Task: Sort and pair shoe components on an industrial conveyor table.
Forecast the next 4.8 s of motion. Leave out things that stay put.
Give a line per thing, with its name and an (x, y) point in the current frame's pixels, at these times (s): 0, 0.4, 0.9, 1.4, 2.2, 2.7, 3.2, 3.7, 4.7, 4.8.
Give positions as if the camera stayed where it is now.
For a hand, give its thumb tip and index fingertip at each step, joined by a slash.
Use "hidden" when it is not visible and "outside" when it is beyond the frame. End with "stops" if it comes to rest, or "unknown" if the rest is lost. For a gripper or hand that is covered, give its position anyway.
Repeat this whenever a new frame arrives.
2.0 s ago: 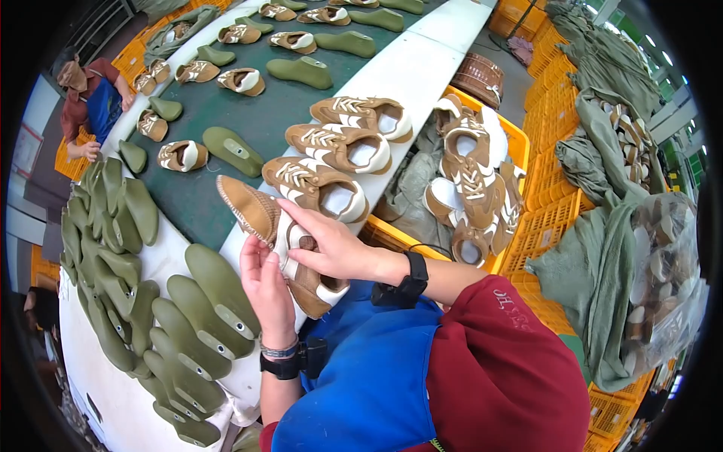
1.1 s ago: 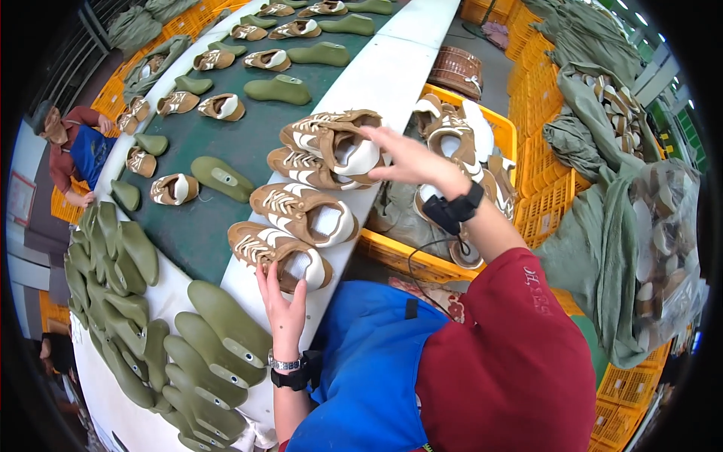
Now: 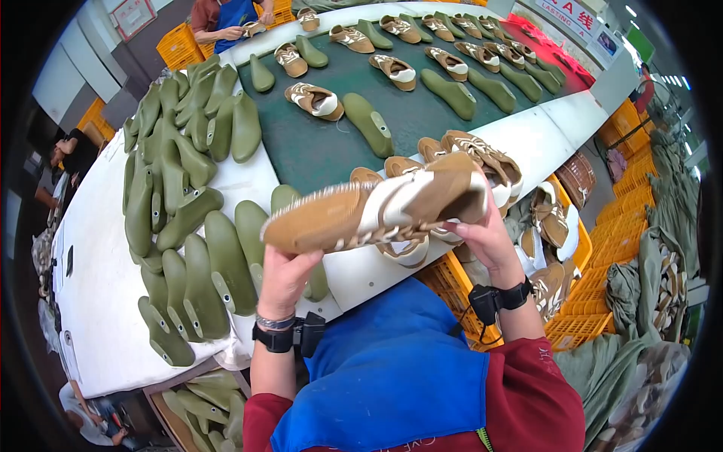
brown and white sneaker upper: (378, 207) (360, 251) (327, 230) (331, 233) (198, 91) (198, 91) (198, 91) (198, 91) hidden hidden
brown and white sneaker upper: hidden hidden hidden hidden hidden (525, 290) (544, 240) (362, 266) (340, 246) (337, 249)
brown and white sneaker upper: hidden hidden hidden hidden hidden hidden hidden hidden (587, 184) (579, 170)
left hand: (318, 251)/(305, 217) (277, 285)/(273, 295) (295, 253)/(291, 213) (265, 242)/(283, 226) (297, 282)/(284, 268) (282, 264)/(269, 249) (314, 266)/(301, 239) (363, 274)/(356, 241) (298, 238)/(317, 222) (292, 244)/(311, 227)
right hand: (455, 230)/(456, 175) (425, 242)/(432, 217) (394, 258)/(385, 229) (378, 290)/(366, 259) (335, 160)/(313, 141) (543, 269)/(560, 259) (586, 218)/(578, 210) (488, 280)/(488, 243) (612, 220)/(597, 214) (600, 210)/(586, 202)

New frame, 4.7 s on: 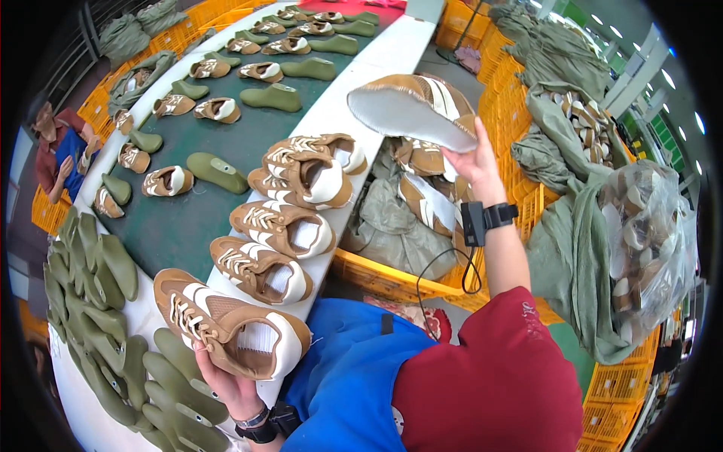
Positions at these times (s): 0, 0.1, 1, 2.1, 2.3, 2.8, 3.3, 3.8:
brown and white sneaker upper: (232, 325) (232, 328) (229, 339) (243, 339) (238, 344) (228, 350) (239, 341) (237, 348)
brown and white sneaker upper: (412, 111) (396, 104) (343, 118) (343, 118) (343, 118) (343, 118) hidden hidden
brown and white sneaker upper: (427, 203) (427, 203) (428, 203) (392, 91) (343, 115) (340, 126) stops
brown and white sneaker upper: (467, 215) (467, 215) (467, 215) (467, 215) (467, 215) (468, 216) (447, 121) (252, 168)
left hand: (196, 342)/(202, 318) (196, 349)/(201, 325) (200, 354)/(206, 334) (212, 359)/(217, 337) (210, 366)/(213, 345) (203, 365)/(208, 346) (213, 362)/(216, 341) (215, 371)/(214, 352)
right hand: (477, 119)/(459, 122) (458, 118)/(440, 120) (419, 195)/(428, 178) (440, 105)/(445, 102) (375, 125)/(399, 117) (464, 194)/(484, 177) (511, 118)/(489, 101) (333, 160)/(312, 158)

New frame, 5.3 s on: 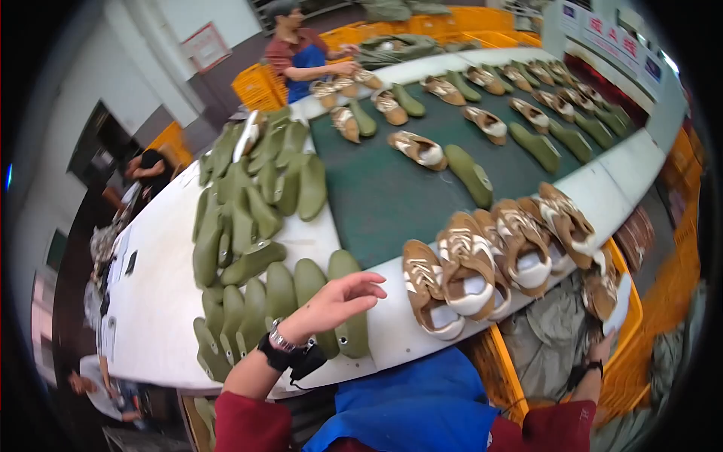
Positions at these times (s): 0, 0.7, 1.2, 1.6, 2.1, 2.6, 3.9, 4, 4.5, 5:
brown and white sneaker upper: (465, 263) (465, 263) (465, 263) (465, 263) (465, 263) (465, 263) (465, 263) (465, 263) (465, 263) (416, 255)
brown and white sneaker upper: hidden (585, 321) (460, 306) (464, 236) (543, 215) stops
green plastic shoe last: (349, 303) (349, 303) (349, 303) (349, 303) (349, 303) (339, 294) (412, 167) (417, 172) stops
left hand: (375, 302)/(384, 281) (439, 364)/(453, 338) (458, 333)/(467, 306) (442, 313)/(442, 279) (331, 334)/(317, 311) (325, 323)/(319, 310) (322, 328)/(318, 314) (322, 326)/(314, 311) (325, 331)/(299, 314) (388, 321)/(363, 281)
right hand: (589, 338)/(609, 328) (598, 354)/(608, 335) (517, 324)/(514, 309) (501, 321)/(511, 300) (563, 245)/(565, 217) (345, 347)/(338, 326) (396, 202)/(392, 198) (362, 220)/(361, 218) (381, 323)/(377, 303) (431, 331)/(436, 317)

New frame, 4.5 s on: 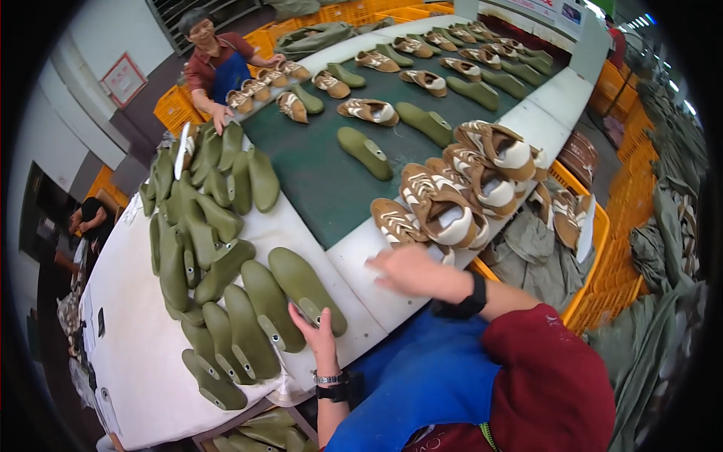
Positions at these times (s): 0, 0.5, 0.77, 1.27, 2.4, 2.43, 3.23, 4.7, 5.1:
brown and white sneaker upper: (437, 205) (396, 206) (372, 193) (345, 165) (345, 132) stops
brown and white sneaker upper: (566, 219) (566, 219) (566, 219) (566, 219) (573, 226) (575, 227) (520, 229) hidden (336, 270)
left hand: (326, 311)/(293, 302) (389, 273)/(354, 241) (367, 274)/(340, 247) (323, 296)/(313, 288) (307, 293)/(303, 288) (309, 290)/(305, 285) (386, 293)/(373, 263) unknown
right hand: (381, 281)/(371, 264) (433, 271)/(435, 255) (406, 244)/(404, 224) (349, 174)/(345, 162) (573, 244)/(583, 247) (576, 243)/(586, 248) (572, 169)/(556, 158) outside (467, 406)/(437, 416)

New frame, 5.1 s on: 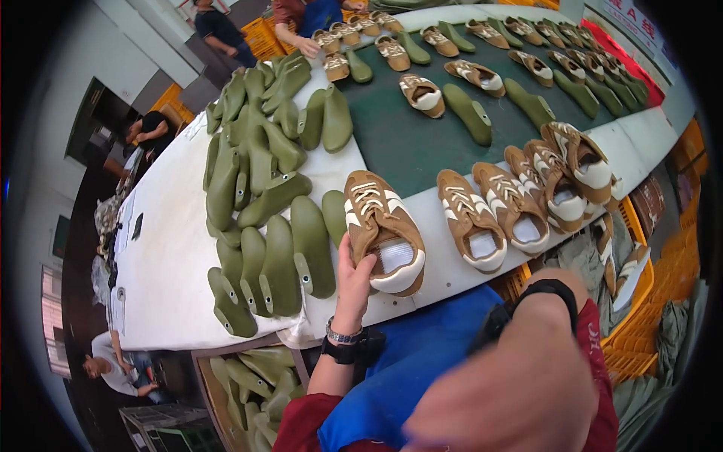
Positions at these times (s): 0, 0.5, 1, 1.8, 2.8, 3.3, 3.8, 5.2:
brown and white sneaker upper: (383, 232) (282, 248) (315, 248) (368, 199) (383, 114) stops
green plastic shoe last: (336, 220) (345, 228) (396, 146) (428, 136) stops
brown and white sneaker upper: (607, 246) (607, 246) (607, 246) (607, 246) (608, 246) (608, 246) (651, 254) (569, 309)
left hand: (365, 258)/(347, 232) (284, 275)/(261, 258) (314, 282)/(291, 258) (354, 236)/(342, 218) (364, 296)/(359, 283) (349, 287)/(345, 274) (398, 246)/(397, 234) (528, 313)/(537, 297)
right hand: (461, 423)/(430, 422) (352, 270)/(347, 256) (409, 170)/(400, 159) (390, 239)/(376, 218) (371, 153)/(352, 144) (602, 279)/(606, 273) (660, 284)/(657, 283) (559, 297)/(561, 276)

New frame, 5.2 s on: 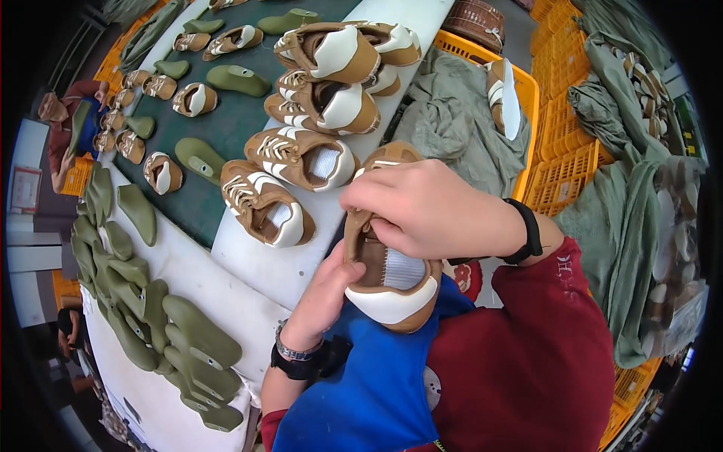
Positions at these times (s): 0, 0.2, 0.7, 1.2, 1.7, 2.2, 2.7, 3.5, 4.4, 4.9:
brown and white sneaker upper: (392, 240) (386, 230) (201, 268) (242, 264) (244, 246) stops
brown and white sneaker upper: (504, 98) (504, 98) (512, 97) (498, 92) (481, 124) (489, 125) (220, 325) (223, 297) (228, 293) (228, 293)
left hand: (361, 265)/(374, 229) (356, 263)/(366, 221) (208, 311)/(188, 298) (249, 294)/(247, 287) (240, 287)/(224, 281) (262, 314)/(249, 304) (221, 360)/(218, 320) (221, 346)/(197, 348) (211, 338)/(191, 336) (215, 341)/(195, 339)
right hand: (381, 224)/(356, 207) (380, 213)/(356, 190) (493, 127)/(508, 120) (507, 121)/(509, 124) (572, 93)/(568, 99) (499, 113)/(502, 110) (239, 310)/(225, 326) (278, 311)/(257, 305) (278, 309)/(261, 301) (281, 314)/(264, 303)

